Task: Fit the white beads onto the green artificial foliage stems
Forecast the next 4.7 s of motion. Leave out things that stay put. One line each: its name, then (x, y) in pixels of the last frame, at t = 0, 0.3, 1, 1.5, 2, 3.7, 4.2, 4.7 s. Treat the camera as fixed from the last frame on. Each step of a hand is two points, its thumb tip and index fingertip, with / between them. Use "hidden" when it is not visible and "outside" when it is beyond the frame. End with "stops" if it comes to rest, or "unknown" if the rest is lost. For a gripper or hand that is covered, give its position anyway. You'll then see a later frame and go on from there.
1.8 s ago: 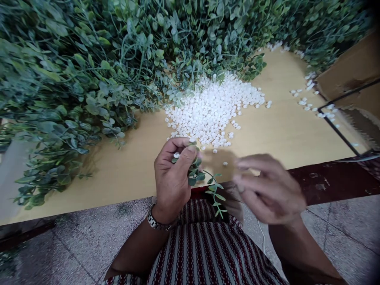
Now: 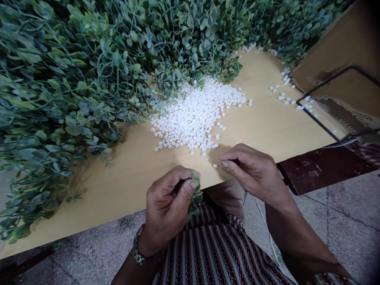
green artificial foliage sprig: (195, 192) (200, 185) (214, 187) (214, 186) (215, 187) hidden hidden hidden
small white bead: (215, 166) (213, 167) (220, 186) (220, 185) (220, 186) hidden hidden hidden
left hand: (196, 183)/(201, 180) (202, 186)/(213, 179) (213, 188)/(223, 191) (211, 187)/(219, 196) (213, 188)/(220, 195) (16, 184)/(31, 171) (88, 195)/(86, 189) (106, 199)/(109, 193)
right hand: (226, 165)/(221, 164) (219, 168)/(216, 170) (223, 185)/(222, 184) stops

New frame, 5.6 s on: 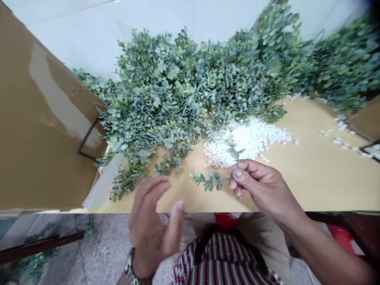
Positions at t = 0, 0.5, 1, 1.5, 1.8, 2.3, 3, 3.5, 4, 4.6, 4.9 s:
green artificial foliage sprig: (218, 176) (234, 194) (228, 201) (227, 192) (229, 193) (237, 197) stops
small white bead: hidden (253, 181) (253, 181) (249, 180) (259, 193) (261, 199) (257, 201) (256, 201) (255, 201) (250, 199) (248, 198)
left hand: (172, 196)/(171, 185) (239, 195)/(234, 188) (247, 201)/(238, 199) (244, 199)/(239, 194) (246, 198)/(243, 196) (248, 200)/(248, 202) (246, 201)/(248, 205) (248, 202)/(249, 205) (249, 203)/(249, 205) (247, 201)/(248, 203) (249, 203)/(247, 202)
right hand: (232, 173)/(231, 179) (231, 211)/(233, 235) (234, 235)/(235, 245) (250, 182)/(245, 182) (256, 192)/(255, 193) (260, 199)/(259, 201) (258, 202)/(257, 202) (258, 202)/(256, 202) (256, 202)/(255, 202) (253, 199)/(253, 200) (252, 200)/(251, 199)

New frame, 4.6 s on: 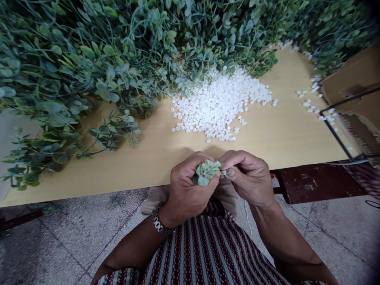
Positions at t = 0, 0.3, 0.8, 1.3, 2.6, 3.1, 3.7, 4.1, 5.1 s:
green artificial foliage sprig: (207, 171) (207, 171) (216, 172) (215, 171) (214, 168) (213, 171) (211, 170) (211, 170) (213, 173)
small white bead: (224, 173) (221, 171) (233, 178) (239, 181) (236, 171) (233, 170) (230, 169) (231, 170) (232, 173)
small white bead: hidden hidden hidden hidden (234, 164) (232, 164) (228, 164) (231, 167) (231, 172)
left hand: (217, 171)/(218, 174) (220, 173)/(217, 174) (214, 167)/(225, 171) (216, 170)/(224, 170) (225, 172)/(226, 171) (223, 170)/(229, 175) (221, 169)/(228, 174) (222, 170)/(230, 175) (225, 173)/(231, 181)
right hand: (225, 170)/(225, 170) (223, 170)/(223, 170) (235, 171)/(232, 167) (231, 168)/(232, 175) (232, 169)/(238, 170) (231, 170)/(238, 169) (229, 170)/(233, 169) (228, 173)/(231, 166) (230, 174)/(231, 171)

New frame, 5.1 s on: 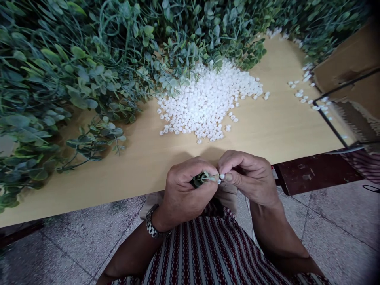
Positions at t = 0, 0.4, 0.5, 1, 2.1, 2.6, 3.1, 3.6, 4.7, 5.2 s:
green artificial foliage sprig: (203, 178) (207, 180) (209, 181) (212, 180) (205, 176) (206, 178) (208, 176) (209, 177) (203, 172) (210, 177)
small white bead: (219, 181) hidden hidden hidden (218, 181) (220, 181) (220, 180) (223, 181) (218, 170) hidden
small white bead: (222, 176) (222, 178) (223, 179) hidden (221, 175) (220, 175) (219, 173) (217, 170) (214, 161) hidden
left hand: (216, 177)/(222, 186) (219, 177)/(222, 188) (220, 178)/(223, 189) (221, 177)/(224, 185) (213, 175)/(220, 182) (216, 175)/(220, 183) (216, 174)/(221, 180) (206, 174)/(208, 173) (210, 162)/(209, 166) (207, 169)/(214, 173)
right hand: (222, 177)/(222, 175) (222, 181)/(224, 179) (224, 181)/(225, 180) (223, 177)/(225, 179) (221, 174)/(224, 178) (220, 174)/(225, 177) (219, 173)/(223, 174) (220, 173)/(219, 172) (235, 126)/(228, 129) (224, 168)/(223, 170)

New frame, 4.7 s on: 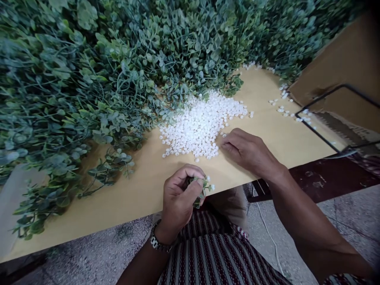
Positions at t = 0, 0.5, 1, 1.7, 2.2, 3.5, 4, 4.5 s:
green artificial foliage sprig: (201, 189) (206, 194) (209, 191) (215, 187) (211, 183) (217, 186) (214, 186) (212, 185)
small white bead: hidden (212, 182) (217, 180) (219, 175) (220, 172) (219, 173) stops
left hand: (205, 180)/(205, 183) (203, 186)/(209, 190) (214, 193)/(212, 186) (222, 188)/(216, 169) (214, 182)/(219, 184) (215, 181)/(215, 185) (215, 183)/(215, 189) (214, 182)/(215, 191)
right hand: (226, 144)/(222, 147) (217, 184)/(216, 186) (220, 182)/(219, 182) (224, 183)/(221, 185) (224, 180)/(223, 179) (222, 176)/(224, 175) (221, 178)/(221, 176) (221, 179)/(220, 177)

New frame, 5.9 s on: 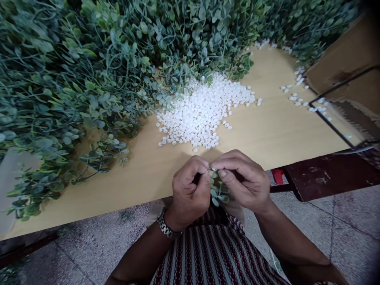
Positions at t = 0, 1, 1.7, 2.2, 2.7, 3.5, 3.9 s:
green artificial foliage sprig: (104, 154) (104, 154) (104, 154) (104, 154) (104, 154) (94, 180) (169, 168)
left hand: (210, 172)/(211, 181) (221, 181)/(219, 169) (216, 180)/(222, 185) (231, 214)/(223, 218) (157, 220)/(161, 220) (91, 193)/(80, 183) (177, 194)/(183, 184)
right hand: (218, 176)/(210, 170) (223, 173)/(222, 174) (220, 176)/(223, 178) unknown

